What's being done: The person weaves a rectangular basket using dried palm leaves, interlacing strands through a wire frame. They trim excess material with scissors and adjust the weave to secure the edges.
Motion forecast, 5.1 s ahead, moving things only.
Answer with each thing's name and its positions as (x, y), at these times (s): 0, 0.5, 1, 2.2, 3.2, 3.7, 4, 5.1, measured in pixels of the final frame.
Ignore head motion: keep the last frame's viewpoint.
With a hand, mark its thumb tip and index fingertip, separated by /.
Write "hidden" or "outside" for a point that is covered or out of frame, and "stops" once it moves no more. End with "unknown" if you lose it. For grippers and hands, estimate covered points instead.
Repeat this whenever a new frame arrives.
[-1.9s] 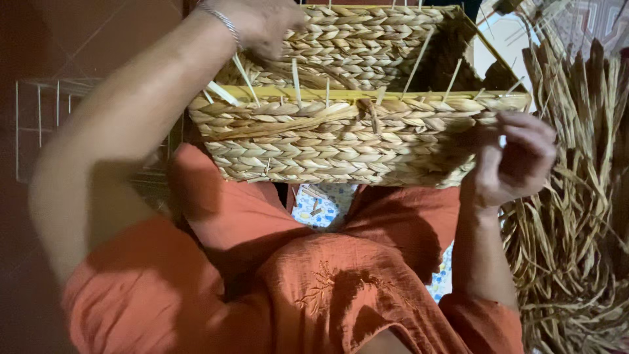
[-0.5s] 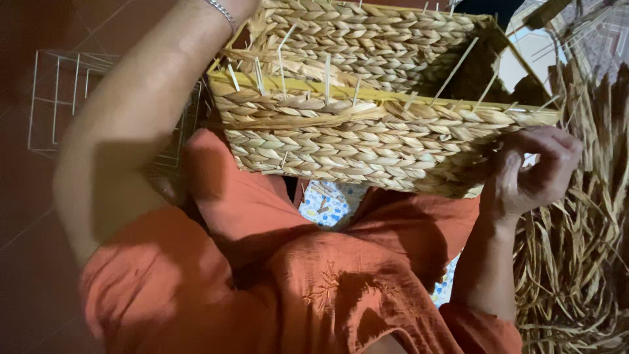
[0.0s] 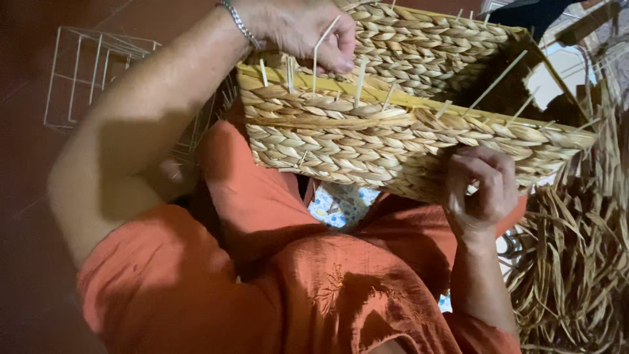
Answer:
rectangular woven basket: (408, 106) (416, 106) (419, 105) (427, 109) (416, 115) (414, 121) (410, 124) (414, 119)
left hand: (348, 73)/(341, 67) (332, 78)/(338, 72) (327, 103)/(319, 83) (388, 50)/(378, 67) (238, 198)/(221, 192) (169, 110)/(163, 93) (305, 133)/(312, 119) (379, 142)/(384, 137)
right hand: (465, 154)/(466, 158) (450, 144)/(449, 146) (445, 138)/(446, 140) (419, 117)/(440, 88) (419, 121)/(439, 100) (423, 120)/(448, 107) (411, 126)/(411, 111) (403, 107)/(406, 102)

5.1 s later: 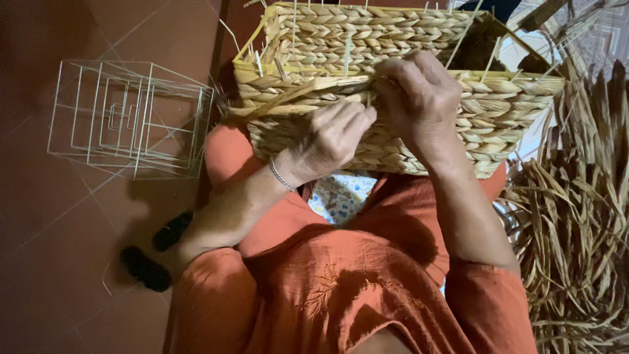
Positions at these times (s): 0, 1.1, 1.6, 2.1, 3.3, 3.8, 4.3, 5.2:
rectangular woven basket: (393, 88) (384, 83) (384, 79) (387, 80) (385, 73) (376, 65) (375, 64) (381, 64)
left hand: (365, 115)/(368, 109) (309, 108)/(291, 95) (340, 99)/(344, 74) (348, 117)/(346, 109) (309, 101)/(305, 88) (337, 97)/(336, 75) (328, 83)/(328, 67) (277, 68)/(262, 72)
right hand: (382, 80)/(383, 72) (364, 102)/(355, 77) (377, 77)/(374, 69) (359, 73)/(364, 60) (351, 59)/(348, 50) (349, 65)/(349, 56) (351, 57)/(345, 48) (339, 56)/(344, 49)

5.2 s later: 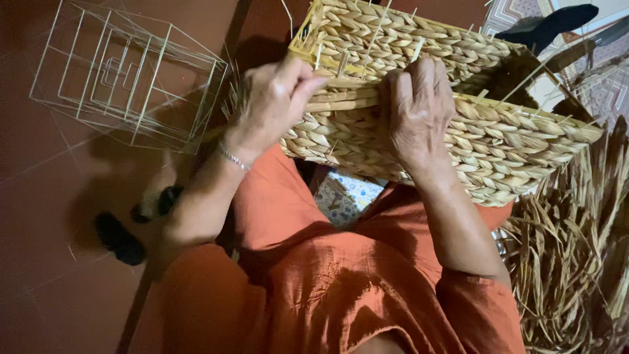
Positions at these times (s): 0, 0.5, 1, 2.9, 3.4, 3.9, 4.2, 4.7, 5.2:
rectangular woven basket: (432, 101) (436, 106) (456, 123) (459, 132) (459, 132) (459, 132) (459, 132) (459, 132) (475, 109)
long dried palm leaf strand: hidden hidden hidden hidden (480, 216) (459, 233) (444, 217) (344, 206) (298, 190)
left hand: (322, 78)/(307, 79) (319, 69)/(288, 52) (340, 117)/(310, 109) (281, 144)/(286, 141) (444, 231)/(449, 212) (442, 188)/(448, 174) (431, 184)/(429, 170) (233, 133)/(223, 121) (271, 96)/(266, 84)
right hand: (387, 81)/(395, 77) (544, 163)/(570, 156) (561, 136)/(567, 122) unknown

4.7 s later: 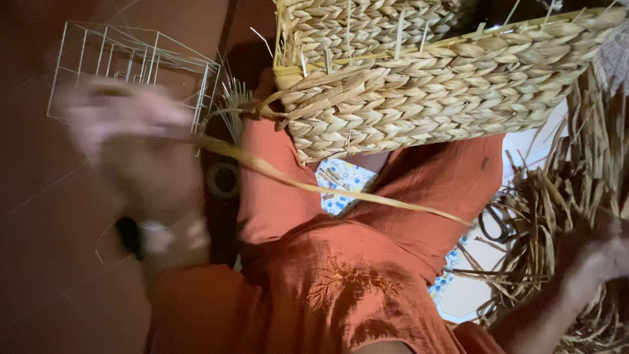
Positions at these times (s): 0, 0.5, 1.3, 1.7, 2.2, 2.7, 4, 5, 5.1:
rectangular woven basket: (428, 69) (431, 63) (427, 49) (424, 49) (427, 43) (430, 45) (426, 38) (423, 46) (425, 46)
long dried palm leaf strand: (295, 184) (231, 168) (205, 110) (202, 105) (179, 109) (199, 108) (205, 121) (189, 129) (185, 122)
left hand: (154, 113)/(142, 102) (184, 69)/(170, 54) (356, 79)/(358, 62) (333, 108)/(326, 98) (314, 76)/(286, 61) (331, 85)/(331, 55) (342, 104)/(338, 76) (240, 98)/(228, 101) (229, 92)/(220, 90)
right hand: (584, 215)/(589, 201) (399, 101)/(404, 79) (379, 56)/(384, 52) (366, 74)/(362, 53) (369, 71)/(362, 51) (373, 56)/(377, 48) (356, 76)/(353, 55) (362, 42)/(375, 49) (365, 41)/(377, 47)

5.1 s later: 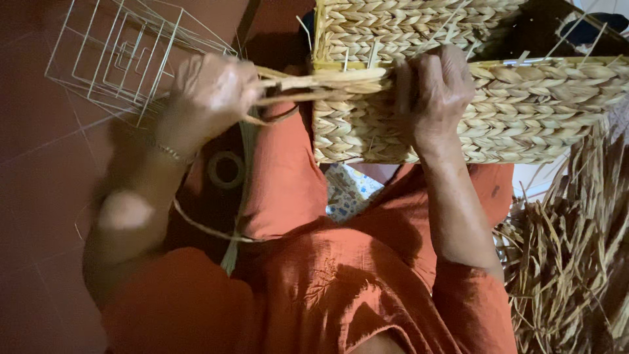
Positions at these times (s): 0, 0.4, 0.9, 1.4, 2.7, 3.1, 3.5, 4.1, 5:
long dried palm leaf strand: (206, 113) (138, 33) (219, 68) (261, 73) (304, 79) (328, 74) (336, 81) (301, 84) (323, 28)
left hand: (253, 88)/(245, 85) (229, 53)/(223, 48) (165, 44)/(154, 24) (320, 110)/(313, 76) (368, 112)/(370, 107) (340, 83)/(341, 55) (341, 98)/(342, 91) (267, 105)/(279, 76) (353, 84)/(352, 68)
right hand: (403, 61)/(415, 70) (409, 56)/(420, 68) (406, 54)/(418, 63) (406, 64)/(399, 57) (383, 72)/(387, 65) (376, 90)/(382, 83) (385, 70)/(399, 77) (385, 55)/(403, 47) (379, 69)/(383, 67)

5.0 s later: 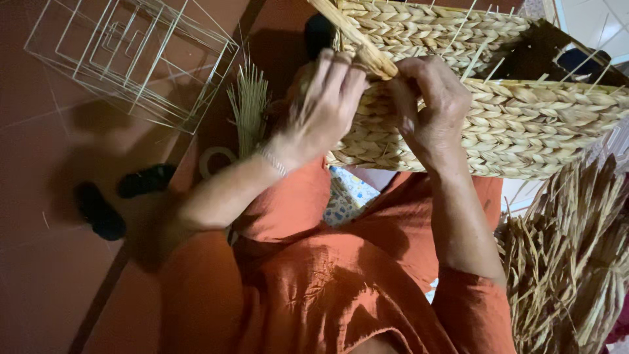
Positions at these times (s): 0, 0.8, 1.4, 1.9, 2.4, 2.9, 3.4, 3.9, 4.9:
rectangular woven basket: (474, 88) (473, 85) (462, 87) (457, 84) (461, 82) stops
long dried palm leaf strand: (344, 28) (338, 100) (273, 83) (276, 77) (272, 79) (259, 75) (246, 120) (323, 101) (303, 106)
left hand: (367, 89)/(368, 73) (341, 92)/(336, 73) (323, 123)/(316, 103) (249, 124)/(241, 109) (231, 56)/(240, 39) (347, 98)/(355, 81) (342, 109)/(349, 87) (337, 69)/(339, 62) (337, 67)/(331, 85)
right hand: (396, 77)/(402, 75) (379, 78)/(386, 77) (375, 72)/(375, 60) (363, 91)/(357, 71) (363, 99)/(358, 80) (363, 111)/(362, 93) (361, 114)/(358, 98) (362, 119)/(364, 110) (362, 117)/(361, 105)

